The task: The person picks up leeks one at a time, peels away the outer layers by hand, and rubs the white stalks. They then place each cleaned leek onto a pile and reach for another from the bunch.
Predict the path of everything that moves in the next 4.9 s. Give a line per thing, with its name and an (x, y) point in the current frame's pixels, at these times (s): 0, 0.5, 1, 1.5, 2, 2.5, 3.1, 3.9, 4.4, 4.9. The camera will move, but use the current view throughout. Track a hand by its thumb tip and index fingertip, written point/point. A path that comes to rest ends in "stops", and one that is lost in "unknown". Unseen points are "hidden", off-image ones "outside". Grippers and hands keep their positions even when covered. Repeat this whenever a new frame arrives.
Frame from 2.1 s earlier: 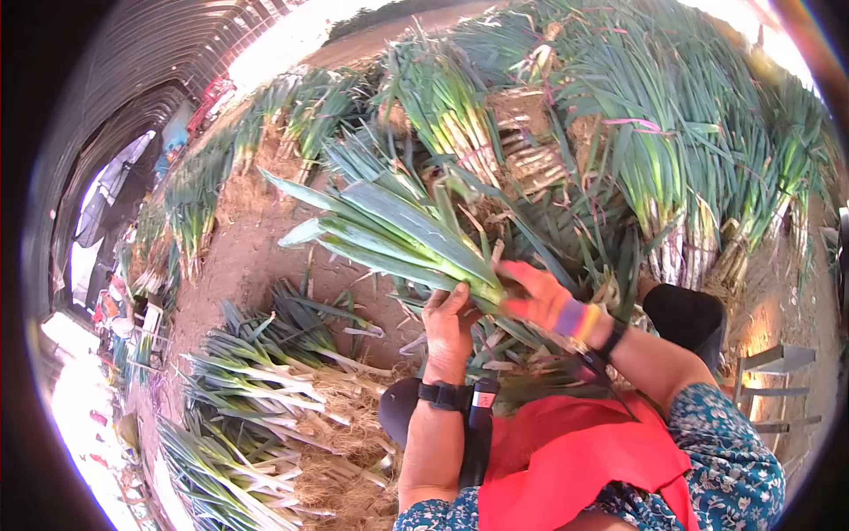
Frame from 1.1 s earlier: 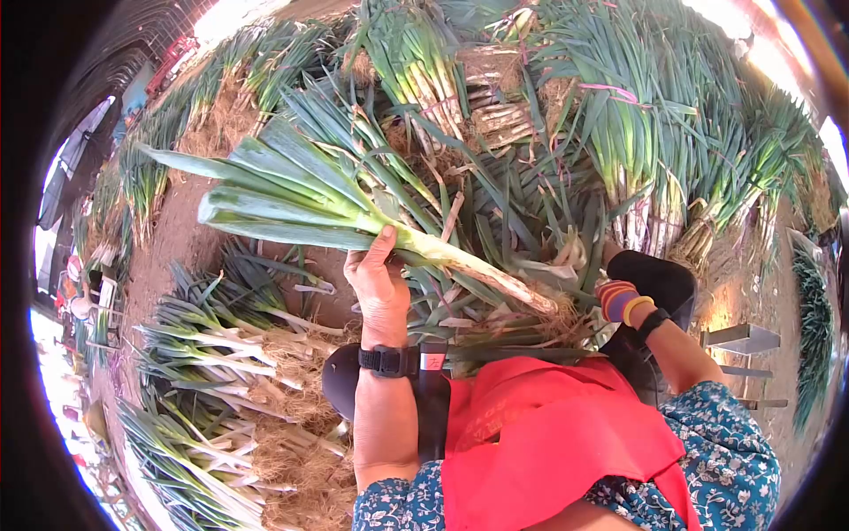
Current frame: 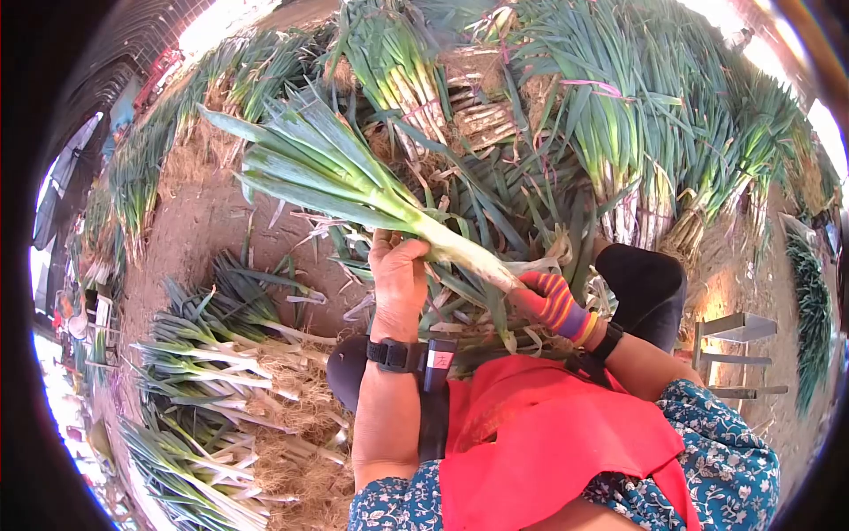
leek with green leaves and white stalk: (414, 223) (374, 207) (351, 233) (320, 296) (192, 337) hidden hidden hidden hidden hidden
leek with green leaves and white stalk: hidden hidden hidden (388, 180) (388, 180) (382, 164) (441, 172) (397, 230) (392, 234) (400, 236)
left hand: (422, 242)/(405, 207) (450, 255)/(448, 231) (402, 247)/(402, 246) (293, 279)/(302, 282) (171, 328)/(179, 329) (373, 268)/(379, 265) (414, 208)/(418, 208) (410, 230)/(395, 217) (380, 228)/(377, 215) (391, 223)/(382, 218)
right hand: (511, 295)/(507, 296) (485, 272)/(492, 258) (478, 272)/(484, 265) (582, 277)/(590, 273) (482, 281)/(483, 273) (413, 213)/(419, 200) (467, 249)/(466, 258) (475, 234)/(478, 223) (512, 275)/(510, 236) (440, 266)/(440, 251)

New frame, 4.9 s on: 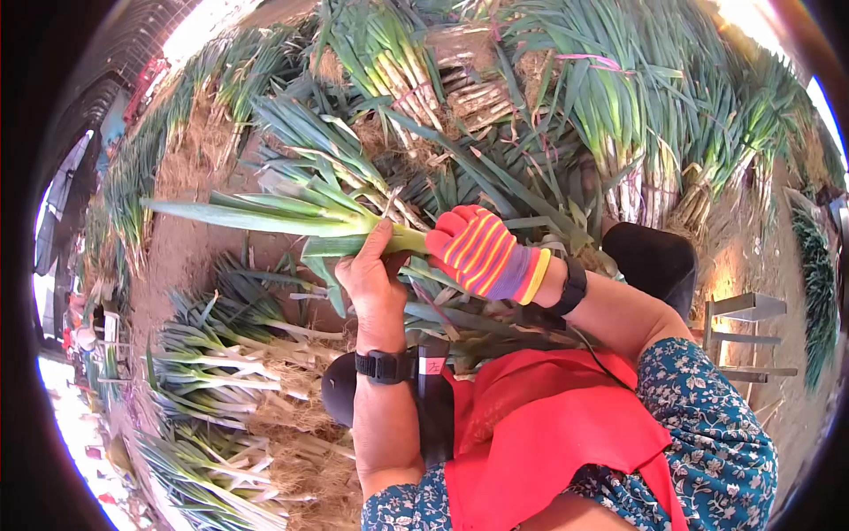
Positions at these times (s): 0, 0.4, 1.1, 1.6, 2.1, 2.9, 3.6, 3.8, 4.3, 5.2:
leek with green leaves and white stalk: (391, 236) (345, 237) (371, 235) (379, 239) (403, 248) (336, 270) (356, 270) (369, 278) (382, 275) (346, 293)
left hand: (382, 221)/(373, 215) (302, 246)/(309, 237) (364, 233)/(368, 219) (386, 237)/(383, 220) (416, 246)/(416, 238) (330, 263)/(335, 260) (359, 270)/(349, 247) (373, 279)/(362, 250) (390, 276)/(380, 246) (339, 291)/(331, 273)
right hand: (439, 263)/(437, 247) (518, 336)/(508, 319) (491, 268)/(494, 235) (433, 259)/(420, 227) (442, 294)/(440, 268) (603, 251)/(605, 232) (459, 268)/(453, 259) (468, 271)/(474, 264) (459, 282)/(460, 275) (564, 262)/(573, 260)

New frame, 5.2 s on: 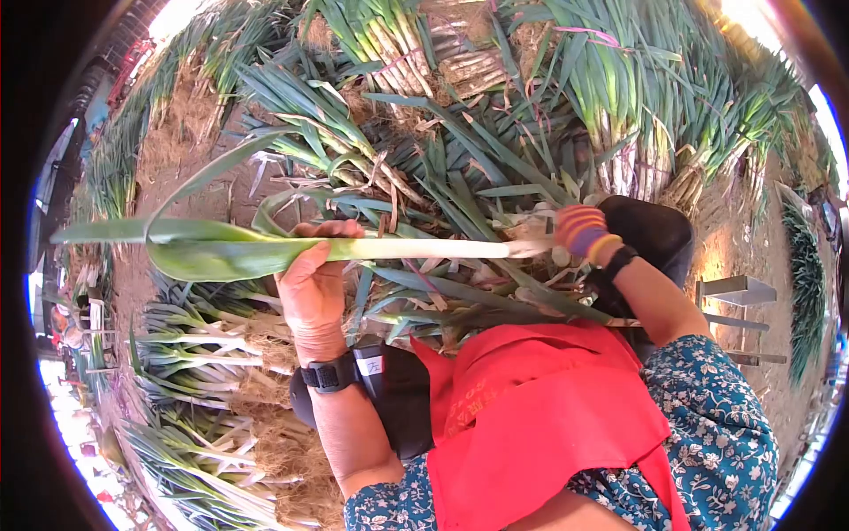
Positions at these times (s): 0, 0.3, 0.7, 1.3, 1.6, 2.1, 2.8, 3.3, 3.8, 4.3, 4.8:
leek with green leaves and white stalk: (332, 250) (325, 259) (345, 240) (360, 271) (285, 304) (358, 297) (359, 302) (202, 336) (165, 380) hidden hidden
leek with green leaves and white stalk: hidden hidden hidden hidden hidden hidden hidden (338, 148) (338, 148) (354, 126) (381, 89)
left hand: (324, 249)/(316, 229) (294, 247)/(299, 242) (345, 231)/(348, 222) (383, 258)/(384, 257) (235, 304)/(247, 298) (353, 280)/(358, 271) (375, 295)/(359, 281) (324, 305)/(315, 303) (187, 396)/(181, 393) (369, 237)/(370, 234) (379, 196)/(379, 194)
right hand: (558, 230)/(568, 228) (555, 220)/(555, 197) (491, 269)/(484, 266) (575, 234)/(576, 230) (568, 219)/(571, 203) (466, 229)/(469, 193) (511, 258)/(515, 234) (516, 246)/(521, 240) (455, 248)/(449, 228) (401, 196)/(407, 177) (430, 208)/(435, 207)

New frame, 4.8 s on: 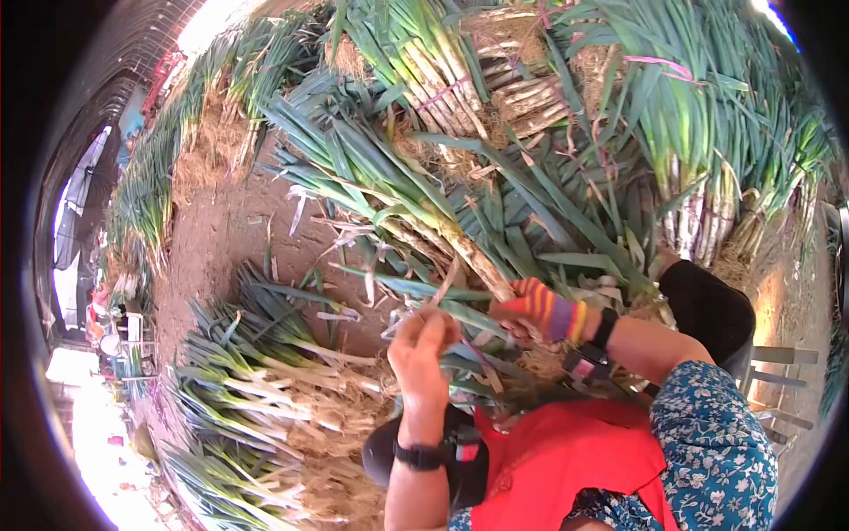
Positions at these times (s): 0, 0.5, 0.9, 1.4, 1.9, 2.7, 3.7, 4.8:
leek with green leaves and white stalk: (435, 219) (530, 397) (515, 435) (444, 412) (464, 422) (439, 467) (404, 428) (419, 461)
left hand: (436, 320)/(436, 310) (510, 344)/(486, 303) (499, 377)/(482, 344) (434, 404)/(409, 368) (450, 376)/(422, 340) (399, 397)/(415, 361) (369, 387)/(398, 377) (450, 404)/(439, 360)
right hand: (494, 319)/(500, 314) (559, 381)/(564, 332) (535, 394)/(544, 355) (624, 339)/(618, 312) (542, 392)/(547, 373) (569, 405)/(564, 378) (558, 418)/(550, 386) (535, 413)/(527, 390)

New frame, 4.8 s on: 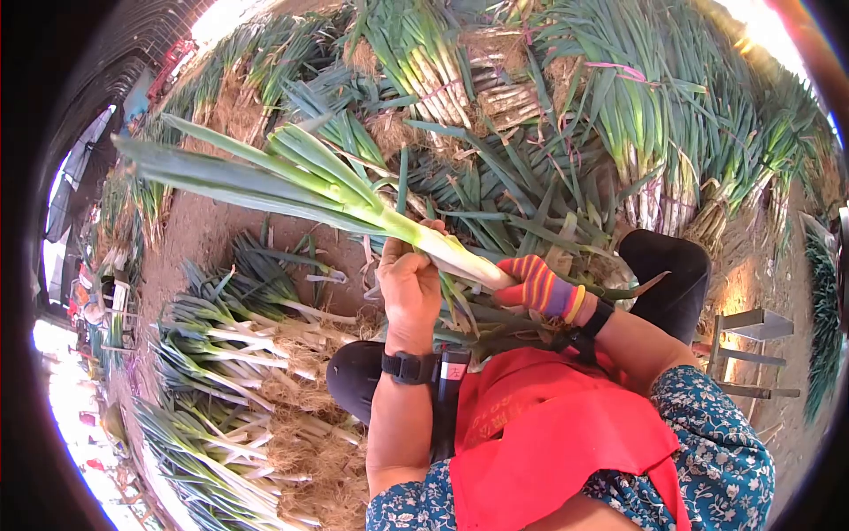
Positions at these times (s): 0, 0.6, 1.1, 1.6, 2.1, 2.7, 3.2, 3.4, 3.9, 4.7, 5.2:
leek with green leaves and white stalk: (398, 226) (381, 237) (372, 271) (391, 259) (359, 293) (301, 325) (339, 319) (342, 311) (328, 343) (352, 325) (346, 325)
left hand: (423, 256)/(418, 220) (462, 276)/(462, 267) (368, 257)/(384, 256) (397, 254)/(416, 252) (347, 273)/(351, 284) (235, 325)/(246, 337) (280, 305)/(300, 321) (294, 287)/(314, 304) (270, 322)/(287, 338) (281, 309)/(302, 323) (281, 318)/(295, 333)
right hand: (496, 296)/(489, 281) (485, 311)/(474, 298) (475, 294)/(473, 258) (429, 278)/(424, 260) (561, 255)/(564, 252) (525, 265)/(518, 223) (494, 287)/(481, 281) (540, 257)/(539, 244) (588, 265)/(587, 252) (511, 285)/(514, 277) (552, 287)/(540, 251)

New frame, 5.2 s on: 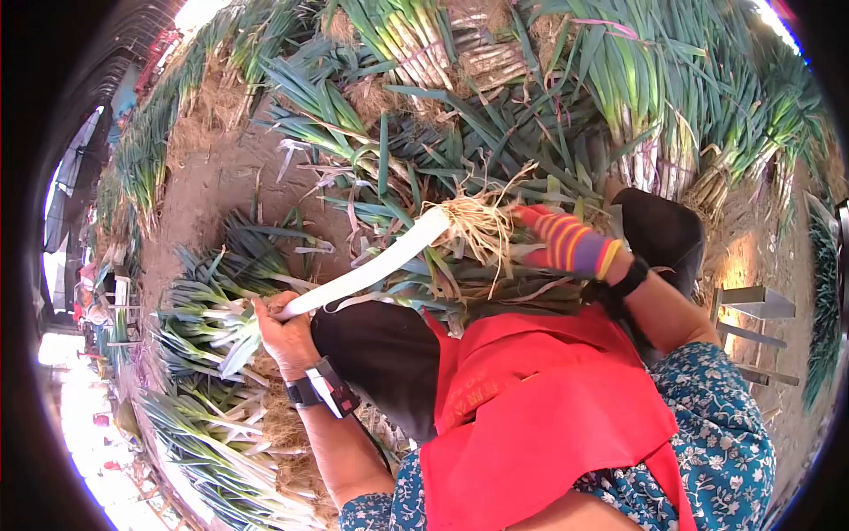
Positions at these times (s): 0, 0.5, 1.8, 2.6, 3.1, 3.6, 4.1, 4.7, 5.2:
leek with green leaves and white stalk: (318, 297) (318, 292) (311, 275) (289, 282) (244, 313) (169, 356) hidden hidden hidden
leek with green leaves and white stalk: hidden hidden hidden (364, 154) (364, 154) (364, 154) (364, 135) (365, 123) (419, 172)
left hand: (255, 295)/(269, 309) (254, 275)/(270, 287) (254, 270)/(269, 280) (242, 271)/(255, 276) (238, 289)/(248, 296) (159, 340)/(151, 340) (354, 231)/(358, 233) (375, 196)/(381, 196) (407, 173)/(409, 171)
right hand: (529, 253)/(514, 214) (494, 218)/(459, 234) (493, 230)/(496, 195) (489, 256)/(487, 221) (519, 236)/(525, 231) (470, 230)/(465, 212) (407, 179)/(407, 164) (415, 189)/(415, 187) (527, 284)/(526, 252)

